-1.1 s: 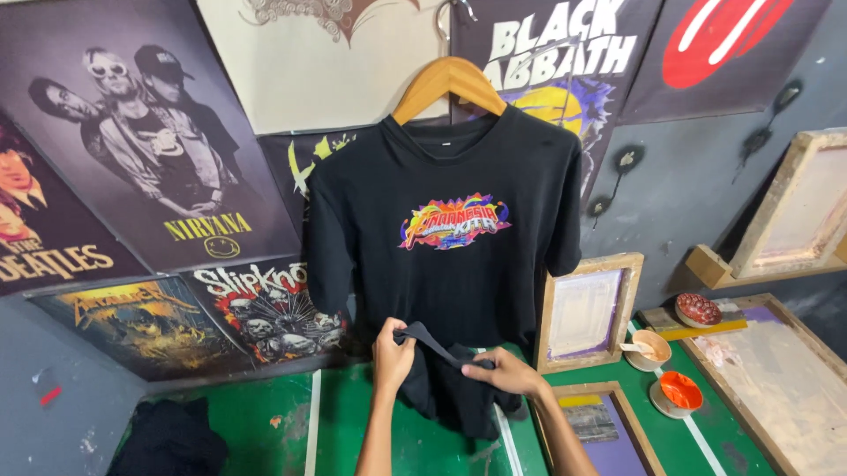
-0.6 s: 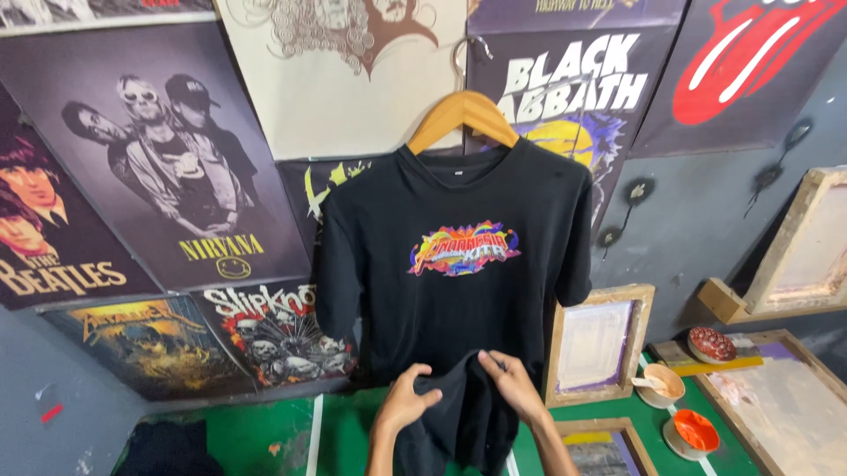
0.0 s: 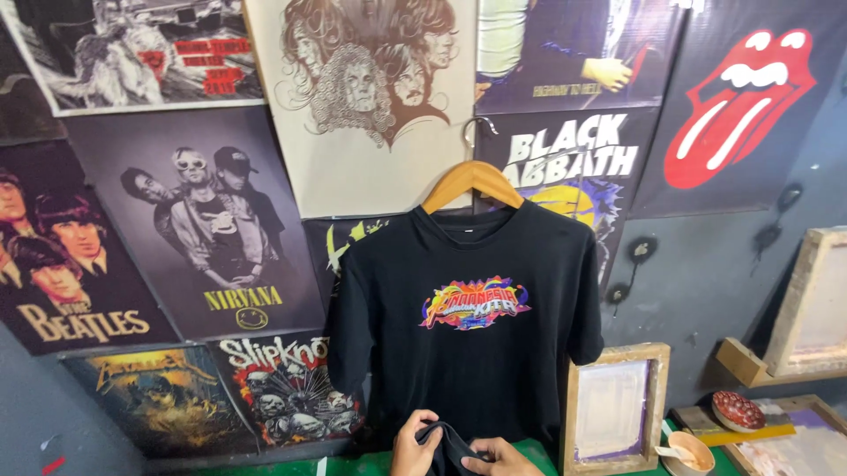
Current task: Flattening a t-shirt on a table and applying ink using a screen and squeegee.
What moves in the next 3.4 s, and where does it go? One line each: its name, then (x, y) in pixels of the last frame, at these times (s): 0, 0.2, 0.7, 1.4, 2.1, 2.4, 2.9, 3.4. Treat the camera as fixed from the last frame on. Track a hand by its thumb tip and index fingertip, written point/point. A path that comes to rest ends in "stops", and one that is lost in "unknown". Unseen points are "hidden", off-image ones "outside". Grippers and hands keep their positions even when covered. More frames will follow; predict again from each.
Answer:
plain black t-shirt: (450, 452) (456, 469) (441, 459) outside outside outside (406, 472) outside
left hand: (439, 429)/(437, 422) (429, 435)/(425, 432) (420, 439)/(419, 432) (447, 472)/(447, 470) (427, 450)/(431, 447) (461, 394)/(461, 380) (435, 376)/(433, 377) (426, 370)/(430, 371)
right hand: (464, 455)/(472, 461) (467, 455)/(471, 454) (456, 457)/(468, 463) outside outside/(509, 467) (466, 426)/(470, 404) (433, 409)/(449, 395) (447, 429)/(461, 421)

